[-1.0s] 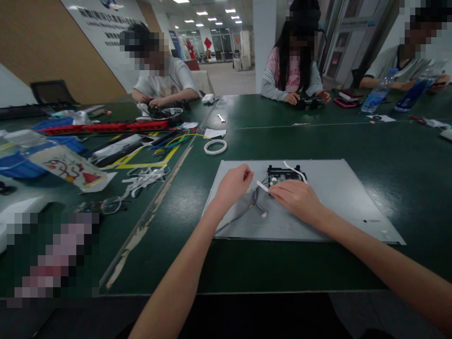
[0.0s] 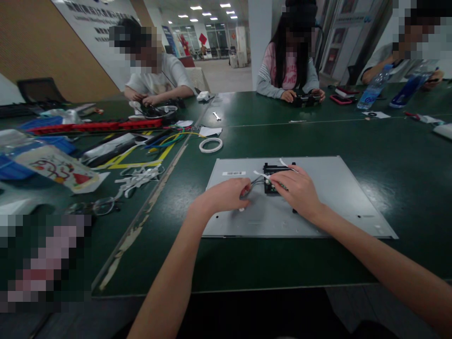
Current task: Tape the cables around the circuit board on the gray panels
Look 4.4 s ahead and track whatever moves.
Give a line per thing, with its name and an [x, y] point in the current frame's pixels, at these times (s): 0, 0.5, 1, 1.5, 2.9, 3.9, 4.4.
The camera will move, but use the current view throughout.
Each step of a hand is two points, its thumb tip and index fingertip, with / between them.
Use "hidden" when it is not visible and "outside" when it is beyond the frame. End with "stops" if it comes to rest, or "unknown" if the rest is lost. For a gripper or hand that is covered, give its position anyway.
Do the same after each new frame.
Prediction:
short white tape strip: [262, 175] [261, 175] [250, 181] [242, 194] stops
left hand: [248, 203]/[249, 196] [238, 202]/[243, 202] [236, 202]/[238, 204] [235, 202]/[237, 203] [239, 195]/[237, 195] [233, 181]/[229, 184] [237, 185]/[226, 187]
right hand: [276, 182]/[269, 181] [275, 183]/[269, 180] [260, 187]/[254, 184] [251, 201]/[245, 199] [242, 235]/[239, 213] [244, 232]/[251, 232] [243, 246]/[232, 238]

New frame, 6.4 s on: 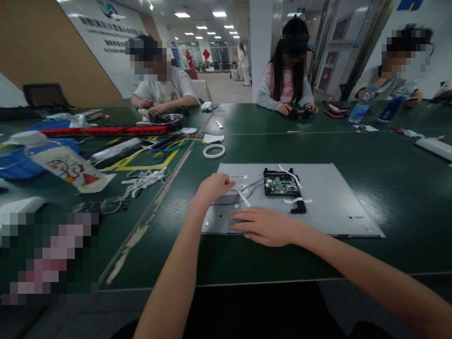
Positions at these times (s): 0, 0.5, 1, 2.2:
gray metal panel: [293, 198] [315, 185] [321, 180] [323, 185]
circuit board in black frame with cables: [282, 185] [302, 170] [311, 168] [311, 169]
short white tape strip: [243, 197] [267, 170] [275, 167] [276, 167]
long white tape strip: [291, 173] [313, 164] hidden [321, 163]
right hand: [248, 237]/[232, 230] [265, 196]/[254, 188] [311, 158]/[315, 151] [301, 199]/[289, 186]

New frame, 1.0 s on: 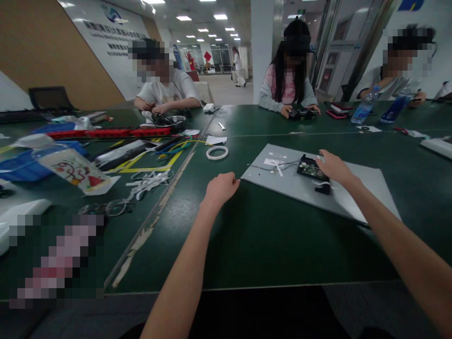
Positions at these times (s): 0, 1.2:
right hand: [315, 159]/[318, 152] [305, 201]/[294, 188]

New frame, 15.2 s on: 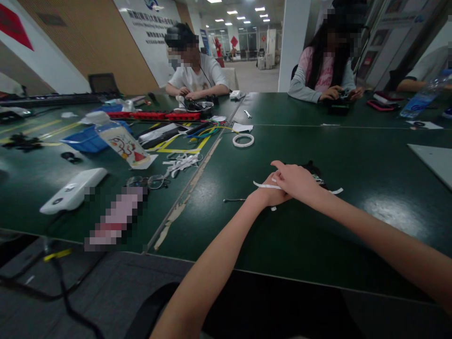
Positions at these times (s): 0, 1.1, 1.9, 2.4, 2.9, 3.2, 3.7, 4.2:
gray metal panel: [436, 162] [436, 162] [437, 190] [437, 201] [420, 203] [404, 205] [371, 206] [358, 208]
circuit board in black frame with cables: [309, 178] [309, 178] [310, 173] [309, 175] [311, 167] [311, 159] [308, 157] [314, 167]
short white tape strip: hidden [284, 180] [286, 176] [286, 175] [281, 167] [276, 163] [270, 159] [278, 167]
long white tape strip: [268, 186] [275, 185] [276, 182] [276, 180] [271, 173] [268, 170] [263, 167] [269, 173]
left hand: [294, 194]/[294, 188] [297, 192]/[301, 175] [301, 189]/[302, 171] [301, 189]/[300, 173] [301, 180]/[299, 169] [297, 175]/[299, 162] [292, 171]/[292, 155] [299, 182]/[302, 166]

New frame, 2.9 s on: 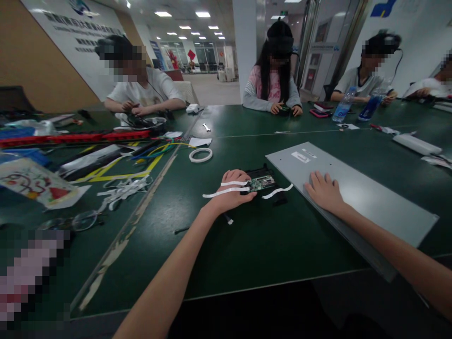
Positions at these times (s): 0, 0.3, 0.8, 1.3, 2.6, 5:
gray metal panel: [346, 195] [334, 200] [312, 206] [300, 211] [291, 215] hidden
circuit board in black frame with cables: [258, 181] [257, 174] [254, 172] [260, 181] [259, 196] [263, 185]
short white tape strip: [234, 184] [229, 181] [223, 178] [231, 185] [235, 190] [239, 188]
long white tape strip: [226, 191] [221, 189] [216, 187] [223, 192] [226, 195] [234, 195]
left hand: [254, 194]/[252, 183] [250, 189]/[251, 176] [245, 186]/[244, 171] [252, 195]/[254, 180] [251, 212]/[256, 195] [257, 199]/[255, 184]
right hand: [307, 184]/[312, 174] [288, 192]/[293, 180] [266, 205]/[270, 189] [274, 217]/[267, 202] [344, 209]/[348, 190] unknown

